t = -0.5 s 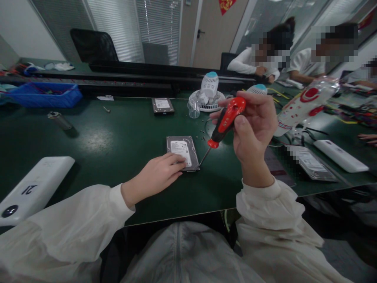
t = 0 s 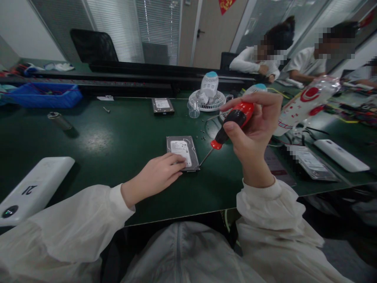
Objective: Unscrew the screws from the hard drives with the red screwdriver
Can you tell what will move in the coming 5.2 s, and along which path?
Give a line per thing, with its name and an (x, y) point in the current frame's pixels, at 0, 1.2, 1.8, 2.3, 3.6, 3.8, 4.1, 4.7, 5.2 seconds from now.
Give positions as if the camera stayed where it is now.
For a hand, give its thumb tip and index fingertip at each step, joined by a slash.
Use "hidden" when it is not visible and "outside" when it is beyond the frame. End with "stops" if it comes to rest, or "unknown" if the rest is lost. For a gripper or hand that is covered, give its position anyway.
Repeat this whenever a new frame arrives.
right hand: (223, 130)/(240, 102) (241, 121)/(242, 97) (229, 125)/(245, 99) (246, 120)/(239, 87) (239, 124)/(237, 95) (232, 124)/(237, 95) (241, 121)/(236, 91) (239, 118)/(239, 95) (232, 123)/(242, 96)

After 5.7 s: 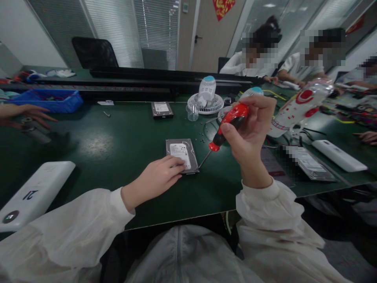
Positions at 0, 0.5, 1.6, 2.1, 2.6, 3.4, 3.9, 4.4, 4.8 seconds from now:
right hand: (222, 129)/(239, 103) (223, 127)/(230, 102) (235, 125)/(231, 96) (228, 126)/(230, 98) (225, 128)/(234, 98) (223, 129)/(231, 100) (219, 130)/(236, 101) (234, 124)/(229, 95) (222, 129)/(230, 100)

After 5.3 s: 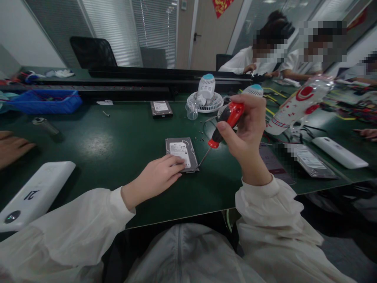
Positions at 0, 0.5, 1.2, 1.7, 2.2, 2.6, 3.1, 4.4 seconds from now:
left hand: (180, 173)/(185, 168) (180, 173)/(186, 169) (180, 173)/(186, 168) (179, 172)/(179, 157) (179, 173)/(167, 151) stops
right hand: (218, 128)/(230, 99) (213, 129)/(228, 99) (224, 131)/(229, 92) (225, 128)/(230, 96) (231, 130)/(232, 92) (226, 129)/(230, 97) (231, 128)/(231, 95) (236, 123)/(236, 89)

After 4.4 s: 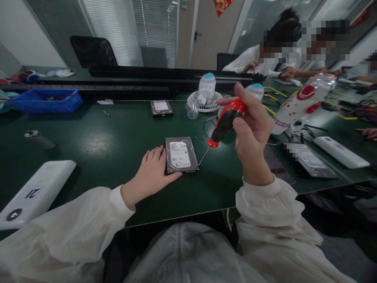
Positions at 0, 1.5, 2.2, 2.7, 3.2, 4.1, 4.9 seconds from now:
right hand: (236, 122)/(236, 88) (219, 131)/(227, 99) (230, 125)/(234, 88) (223, 124)/(225, 91) unknown

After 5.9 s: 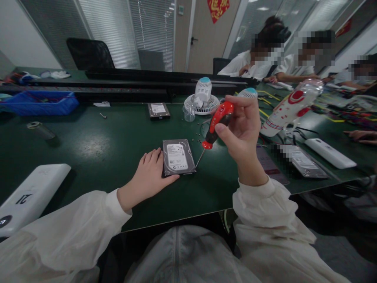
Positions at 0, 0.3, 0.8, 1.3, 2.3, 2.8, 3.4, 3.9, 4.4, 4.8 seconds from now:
right hand: (216, 129)/(226, 102) (212, 132)/(228, 104) (212, 132)/(227, 103) (227, 126)/(227, 102) (237, 124)/(228, 97) (226, 127)/(227, 101) (217, 129)/(226, 101) (224, 129)/(225, 101) (232, 124)/(228, 101) (223, 124)/(233, 107)

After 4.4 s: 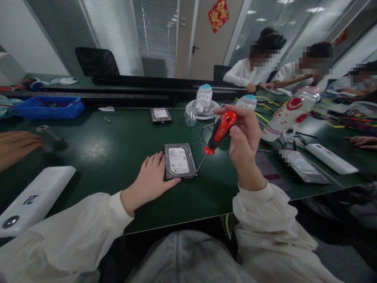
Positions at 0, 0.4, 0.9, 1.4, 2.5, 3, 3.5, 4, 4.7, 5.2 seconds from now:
red and black screwdriver: (217, 138) (219, 138) (222, 138) (218, 136) (216, 137) (222, 139) (220, 139) (219, 137) (219, 138) (224, 141)
right hand: (231, 130)/(228, 109) (222, 130)/(232, 114) (239, 129)/(227, 108) (232, 131)/(228, 104) (220, 133)/(228, 110) (216, 135)/(230, 114) (223, 134)/(223, 113) (228, 131)/(230, 111) (221, 135)/(232, 114) (215, 135)/(237, 114)

